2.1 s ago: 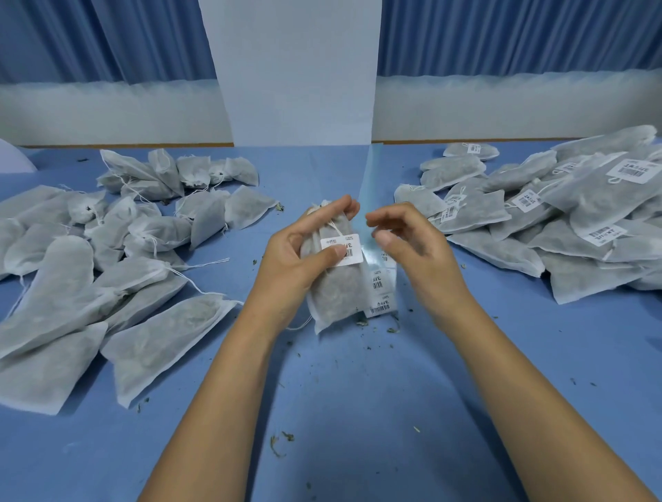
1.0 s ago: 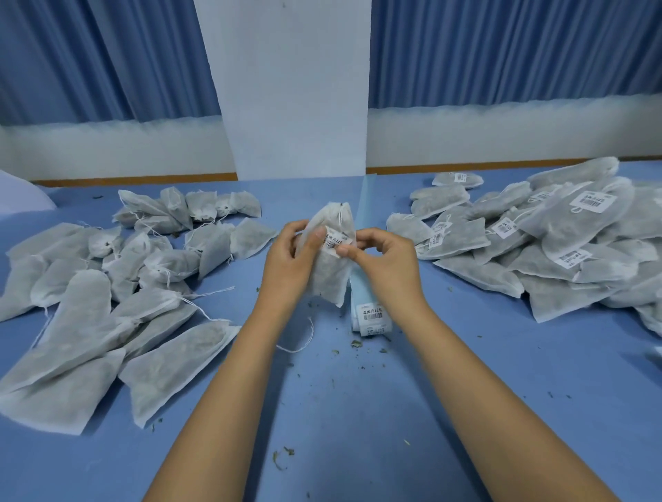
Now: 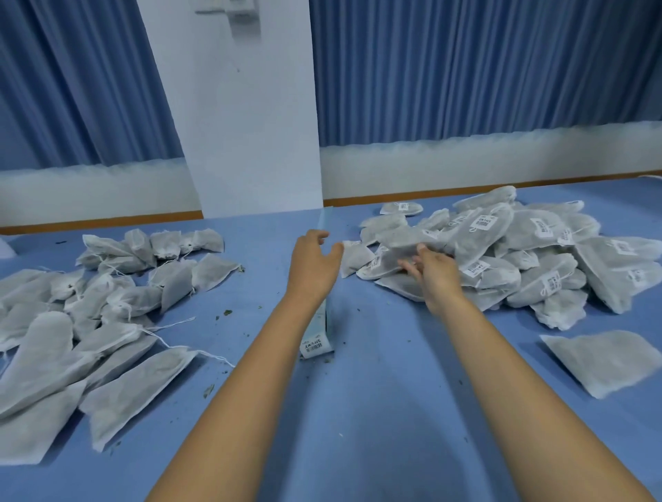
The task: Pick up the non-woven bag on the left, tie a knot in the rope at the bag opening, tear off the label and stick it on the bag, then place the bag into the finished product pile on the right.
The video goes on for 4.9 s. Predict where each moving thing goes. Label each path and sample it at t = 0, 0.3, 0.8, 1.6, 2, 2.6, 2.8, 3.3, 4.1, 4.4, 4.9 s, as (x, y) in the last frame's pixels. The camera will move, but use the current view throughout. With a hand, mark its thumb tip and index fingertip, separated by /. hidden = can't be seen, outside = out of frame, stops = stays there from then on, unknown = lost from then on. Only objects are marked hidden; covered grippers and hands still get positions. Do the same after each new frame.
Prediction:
white non-woven drawstring bag: (398, 259) (342, 259) stops
white non-woven drawstring bag: (134, 391) (129, 396) (178, 379) (239, 287) (253, 307) (229, 314) (239, 318) (248, 324) (258, 328) (258, 320) (260, 318)
white barcode label: (336, 246) (339, 255) (343, 269) stops
left hand: (337, 239)/(325, 230) (216, 348)/(199, 334) (225, 312)/(237, 294) (252, 264)/(256, 262) (261, 294)/(276, 287) (268, 298)/(268, 303) (267, 298)/(270, 307) (273, 305)/(285, 299) (285, 304)/(286, 304) (276, 292)/(276, 293) (276, 290)/(278, 294)
right hand: (418, 250)/(410, 254) (390, 288)/(383, 289) (288, 296)/(277, 286) (267, 287)/(263, 282) (287, 291)/(285, 296) (306, 279)/(303, 280) (318, 278)/(313, 280) (282, 292)/(281, 295) (295, 281)/(295, 283) (284, 293)/(283, 298) (275, 290)/(280, 293)

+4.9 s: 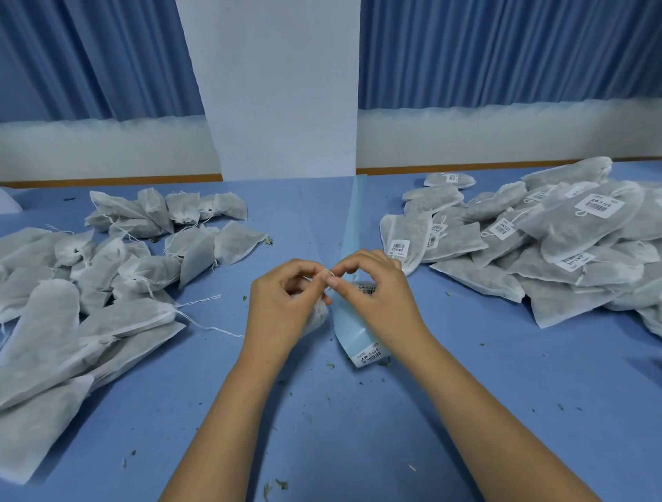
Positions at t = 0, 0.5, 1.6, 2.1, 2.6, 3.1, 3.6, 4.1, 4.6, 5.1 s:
white non-woven drawstring bag: (314, 314) (307, 319) (307, 316) (265, 294) (280, 283) (277, 261) (314, 260) (338, 272) (339, 267) (328, 275)
roll of barcode labels on blue backing: (357, 326) (357, 326) (357, 326) (357, 326) (357, 326) (357, 326) (363, 309) (366, 300) (365, 296) (357, 302)
left hand: (324, 273)/(328, 279) (327, 274)/(332, 283) (336, 315)/(339, 300) (249, 245)/(257, 267) (250, 241)/(268, 228) (269, 260)/(284, 251) (321, 278)/(328, 271) (355, 298)/(350, 281) (355, 292)/(349, 272) (344, 294)/(339, 293)
right hand: (326, 274)/(332, 279) (342, 268)/(339, 275) (397, 247)/(394, 251) (303, 302)/(302, 309) (297, 308)/(295, 311) (357, 338)/(351, 272) (349, 287)/(356, 283) (352, 302)/(373, 270) (357, 298)/(367, 268) (348, 305)/(360, 275)

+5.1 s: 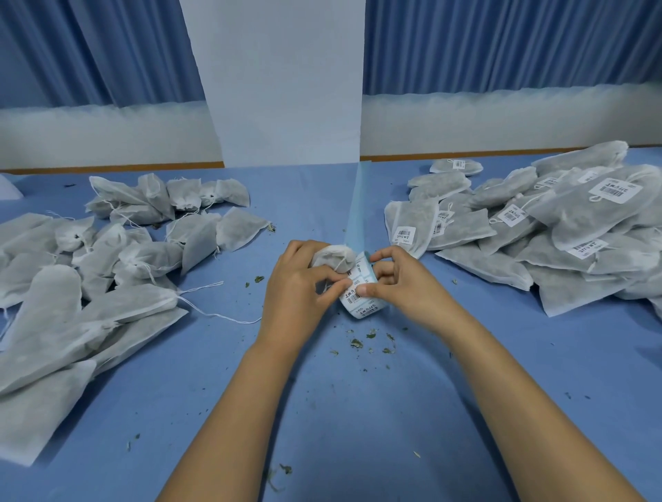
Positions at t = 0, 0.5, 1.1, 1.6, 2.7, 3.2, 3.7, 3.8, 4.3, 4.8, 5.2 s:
white non-woven drawstring bag: (332, 261) (337, 263) (332, 264) (332, 265) (334, 297) (343, 292) (338, 292) (338, 290) (334, 282) (326, 273) (366, 199)
roll of barcode labels on blue backing: (362, 288) (371, 288) (370, 290) (371, 290) (390, 302) stops
white barcode label: hidden (362, 282) (362, 286) (364, 286) (360, 269) (358, 248) (337, 268) (337, 268) (337, 267) (332, 266) (361, 187)
left hand: (349, 281)/(344, 279) (358, 288)/(354, 277) (352, 283)/(350, 270) (349, 280)/(350, 274) (343, 264)/(347, 265) (343, 279)/(352, 253) (345, 288)/(351, 248) (350, 286)/(352, 244) (341, 267)/(330, 216) (324, 243)/(314, 227) (359, 186)/(356, 202)
right hand: (352, 291)/(365, 262) (362, 275)/(372, 259) (364, 289)/(371, 260) (364, 286)/(370, 261) (371, 257)/(369, 258) (372, 249)/(375, 249) (351, 271)/(350, 270) (352, 270)/(345, 266) (343, 265)/(353, 247) (333, 258)/(337, 248) (382, 177)/(386, 187)

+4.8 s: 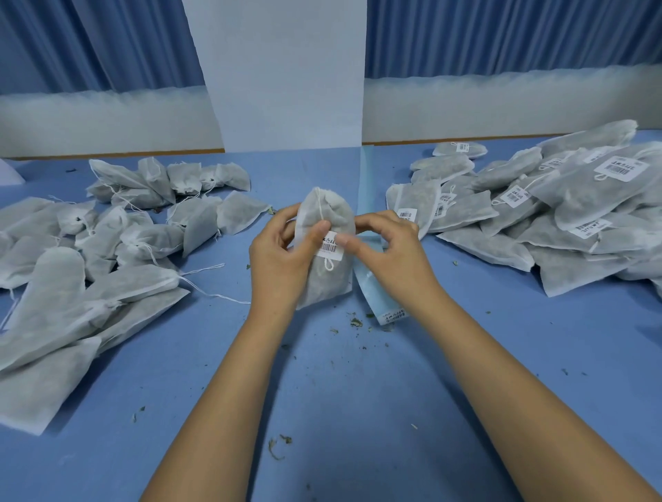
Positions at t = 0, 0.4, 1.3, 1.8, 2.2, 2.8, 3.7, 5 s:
white non-woven drawstring bag: (325, 250) (363, 175) (468, 254) stops
white non-woven drawstring bag: (151, 242) (151, 242) (151, 242) (151, 242) (193, 247) (210, 250) (236, 220) (332, 248)
white barcode label: (331, 245) (360, 165) (493, 210) hidden hidden hidden hidden hidden
white non-woven drawstring bag: (143, 316) (143, 316) (143, 316) (112, 335) (209, 290) (300, 304) (261, 284) (261, 284)
white non-woven drawstring bag: (54, 331) (54, 331) (54, 331) (21, 346) (168, 332) (202, 334) stops
white non-woven drawstring bag: (133, 283) (133, 283) (133, 283) (107, 296) (143, 274) (163, 272) stops
white non-woven drawstring bag: (41, 383) (41, 383) (41, 383) (41, 383) (29, 388) (47, 376) stops
left hand: (323, 222)/(313, 207) (358, 164)/(355, 181) (252, 271)/(221, 256) (180, 298)/(168, 280) (285, 265)/(275, 256) (311, 253)/(299, 251) (297, 189)/(304, 190) (362, 235)/(361, 240)
right hand: (332, 236)/(336, 227) (381, 155)/(386, 165) (458, 229)/(459, 230) (412, 224)/(405, 224) (383, 214)/(375, 214) (351, 233)/(347, 236) (364, 230)/(364, 186) (355, 259)/(360, 227)

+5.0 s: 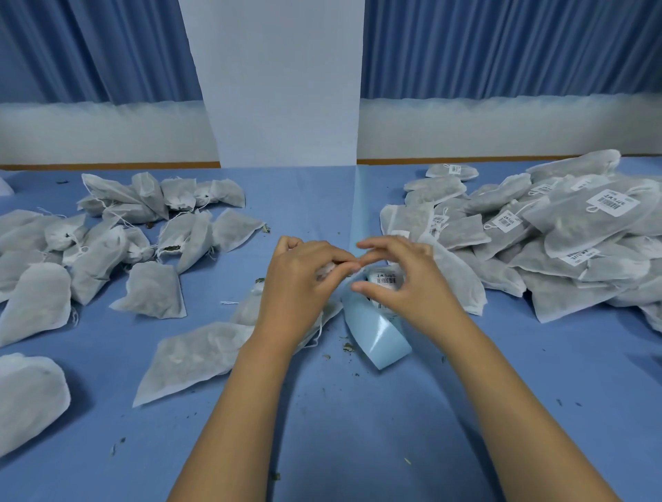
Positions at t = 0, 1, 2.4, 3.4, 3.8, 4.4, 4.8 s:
white non-woven drawstring bag: (326, 274) (326, 282) (345, 297) (342, 302) (339, 286) (320, 258) (322, 256)
left hand: (356, 259)/(355, 264) (350, 262)/(359, 257) (365, 262)/(369, 277) (363, 260)/(371, 265) (354, 280)/(357, 269) (317, 235)/(318, 235) (285, 217)/(295, 224)
right hand: (349, 283)/(355, 252) (356, 269)/(356, 274) (364, 260)/(368, 266) (371, 263)/(375, 269) (428, 239)/(427, 243) (398, 237)/(399, 238) (352, 268)/(352, 273)

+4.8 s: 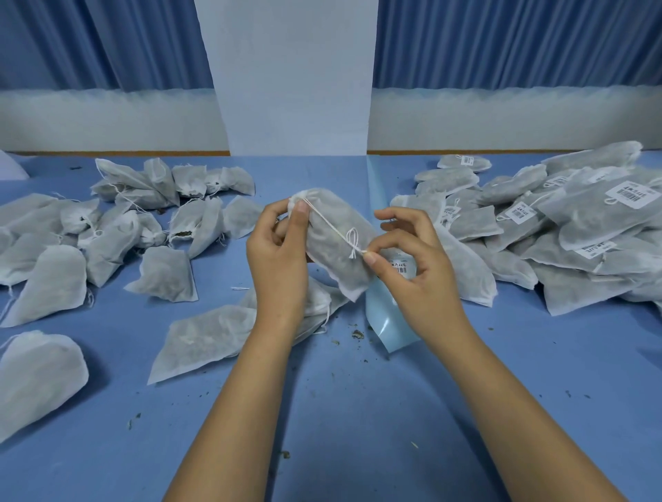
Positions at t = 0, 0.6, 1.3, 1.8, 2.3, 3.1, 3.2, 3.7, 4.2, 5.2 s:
white non-woven drawstring bag: (336, 240) (353, 233) (349, 258) (345, 261) (316, 255) (366, 323) (373, 326) (365, 304) (345, 321) (347, 315)
roll of barcode labels on blue backing: (391, 295) (391, 295) (391, 295) (391, 295) (392, 288) (397, 264) (398, 260) (380, 248) (395, 299) (395, 300)
left hand: (298, 202)/(308, 209) (374, 246)/(349, 208) (350, 224)/(358, 230) (371, 239)/(364, 234) (312, 221)/(309, 216) (390, 293)/(400, 282) (398, 300)/(408, 287) (382, 278)/(392, 273) (371, 294)/(378, 293) (373, 292)/(381, 289)
right hand: (364, 255)/(364, 260) (381, 248)/(383, 249) (387, 242)/(388, 250) (354, 278)/(357, 277) (369, 282)/(408, 308) (425, 231)/(425, 219) (412, 239)/(403, 231) (373, 211)/(364, 236) (365, 192)/(357, 203) (356, 177)/(362, 199)

